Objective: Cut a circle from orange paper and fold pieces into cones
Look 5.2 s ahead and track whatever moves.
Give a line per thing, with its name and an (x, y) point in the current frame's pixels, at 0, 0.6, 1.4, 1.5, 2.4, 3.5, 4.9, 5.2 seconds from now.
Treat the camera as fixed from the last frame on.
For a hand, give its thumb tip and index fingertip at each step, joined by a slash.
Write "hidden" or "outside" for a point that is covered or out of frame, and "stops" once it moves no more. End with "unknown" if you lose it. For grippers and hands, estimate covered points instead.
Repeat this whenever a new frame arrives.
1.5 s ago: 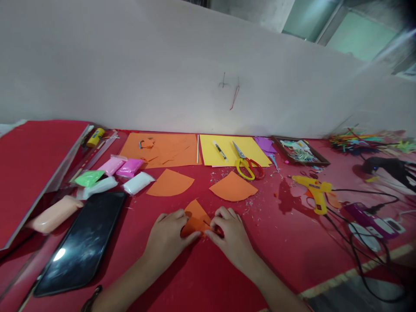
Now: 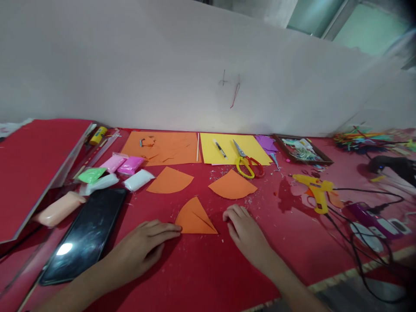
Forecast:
orange paper sector: (196, 218) (203, 225) (206, 229) (205, 230) (213, 234) (201, 217) stops
left hand: (161, 242)/(183, 236) (198, 266)/(201, 226) (186, 242)/(191, 240) (190, 247)/(192, 240) (190, 241)/(192, 244) (193, 235)/(189, 239) (190, 231)/(183, 240) (190, 230)/(183, 240)
right hand: (232, 225)/(223, 222) (206, 254)/(204, 226) (213, 240)/(205, 233) (214, 243)/(206, 239) (233, 216)/(217, 219) (223, 229)/(220, 232) (225, 225)/(226, 228) (232, 227)/(228, 225)

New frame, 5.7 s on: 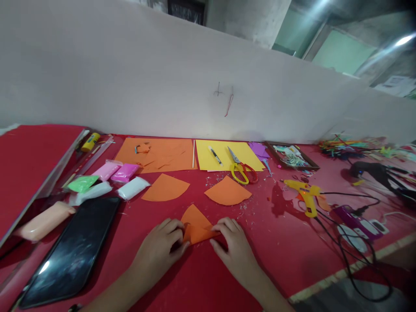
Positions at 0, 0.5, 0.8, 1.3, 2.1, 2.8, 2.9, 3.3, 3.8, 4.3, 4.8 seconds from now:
orange paper sector: (196, 225) (196, 227) (197, 226) (197, 226) (196, 223) (194, 227) (196, 228) (197, 229) (198, 231) (201, 230) (204, 242)
left hand: (185, 239)/(178, 249) (193, 241)/(184, 240) (192, 237)/(183, 243) (190, 235)/(183, 244) (187, 252)/(203, 244) (158, 262)/(183, 251) (157, 262)/(182, 251) (158, 261)/(181, 250) (172, 258)/(189, 245) (189, 240)/(194, 239) (190, 257)/(199, 244)
right hand: (216, 239)/(212, 234) (213, 236)/(215, 240) (212, 234)/(215, 238) (214, 233)/(216, 238) (214, 234)/(217, 238) (216, 256)/(197, 245) (226, 254)/(206, 241) (241, 251)/(223, 236) (213, 253)/(205, 236) (211, 247)/(207, 248) (217, 256)/(208, 250)

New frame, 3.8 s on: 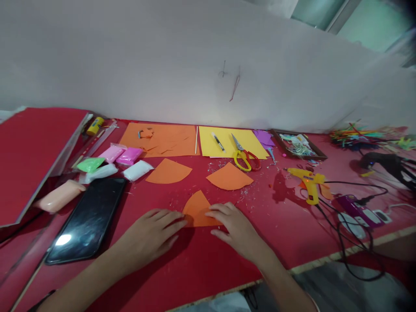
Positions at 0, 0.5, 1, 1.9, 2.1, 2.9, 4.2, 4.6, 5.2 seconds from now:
orange paper sector: (199, 211) (201, 210) (204, 220) (202, 223) (202, 222) (202, 221) (208, 217) stops
left hand: (174, 233)/(190, 223) (190, 218)/(195, 218) (190, 232)/(199, 222) (189, 230)/(183, 237) (189, 230)/(182, 236) (185, 228)/(196, 223) (185, 231)/(201, 220) (184, 231)/(201, 219) (178, 232)/(201, 217)
right hand: (212, 231)/(205, 215) (210, 225)/(207, 226) (216, 232)/(208, 227) (206, 228)/(209, 228) (206, 222)/(211, 223) (207, 217)/(211, 220) (201, 260)/(197, 232) (221, 248)/(215, 225) (225, 232)/(219, 223)

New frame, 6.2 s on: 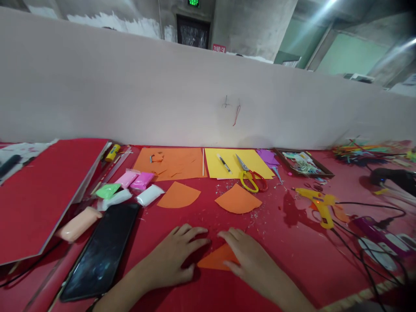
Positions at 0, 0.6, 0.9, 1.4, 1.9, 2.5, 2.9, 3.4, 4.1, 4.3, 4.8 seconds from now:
orange paper sector: (218, 258) (218, 254) (221, 253) (221, 253) (208, 248) (210, 243) stops
yellow hot glue gun: (320, 202) (320, 202) (320, 202) (320, 202) (320, 202) (320, 202) (320, 200) (279, 211) (241, 239) stops
left hand: (188, 269)/(212, 243) (192, 266)/(211, 242) (193, 265)/(211, 242) (194, 264)/(212, 241) (203, 288)/(215, 242) (198, 255)/(211, 243) (197, 251)/(211, 244) (194, 244)/(206, 237) stops
right hand: (227, 259)/(219, 239) (224, 259)/(219, 235) (239, 256)/(232, 234) (232, 258)/(227, 244) (222, 235)/(213, 236) (295, 216)/(295, 214) (320, 210)/(325, 206) (272, 229)/(282, 219) (249, 250)/(248, 238) stops

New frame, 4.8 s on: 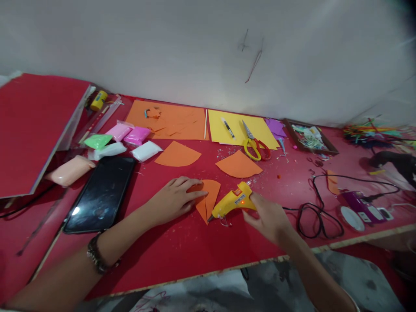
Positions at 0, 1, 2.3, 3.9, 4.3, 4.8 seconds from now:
orange paper sector: (207, 198) (208, 198) (207, 198) (207, 197) (206, 197) (198, 207)
yellow hot glue gun: (237, 199) (243, 189) (245, 176) (316, 184) stops
left hand: (192, 200)/(207, 194) (195, 200)/(204, 196) (194, 200)/(202, 195) (193, 195)/(193, 184) (191, 192)/(190, 193) (186, 190)/(189, 187)
right hand: (246, 209)/(243, 198) (252, 198)/(250, 187) (254, 186)/(254, 181) (286, 205)/(281, 200) (226, 204)/(226, 205) (218, 210)/(215, 209)

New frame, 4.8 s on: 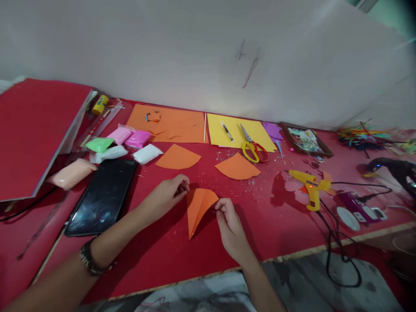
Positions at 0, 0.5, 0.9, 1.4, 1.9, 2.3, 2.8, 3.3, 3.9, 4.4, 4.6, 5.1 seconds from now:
orange paper sector: (198, 208) (194, 208) (193, 208) (193, 208) (192, 209) (193, 208) (195, 205) (215, 163) (212, 170) (209, 173) stops
left hand: (186, 192)/(190, 189) (187, 194)/(189, 190) (186, 194)/(191, 189) (184, 190)/(191, 185) (183, 189)/(190, 183) (180, 183)/(189, 177) (179, 180)/(184, 171) (187, 177)/(187, 172) (211, 175)/(210, 192) (200, 168)/(195, 178) (197, 166)/(193, 175) (195, 166)/(193, 175)
right hand: (218, 211)/(216, 210) (214, 217)/(202, 207) (212, 221)/(194, 205) (209, 220)/(191, 205) (202, 207)/(189, 196) (199, 206)/(195, 182) (205, 202)/(199, 183) (224, 166)/(224, 165) (215, 178)/(214, 174) (211, 182)/(212, 179) stops

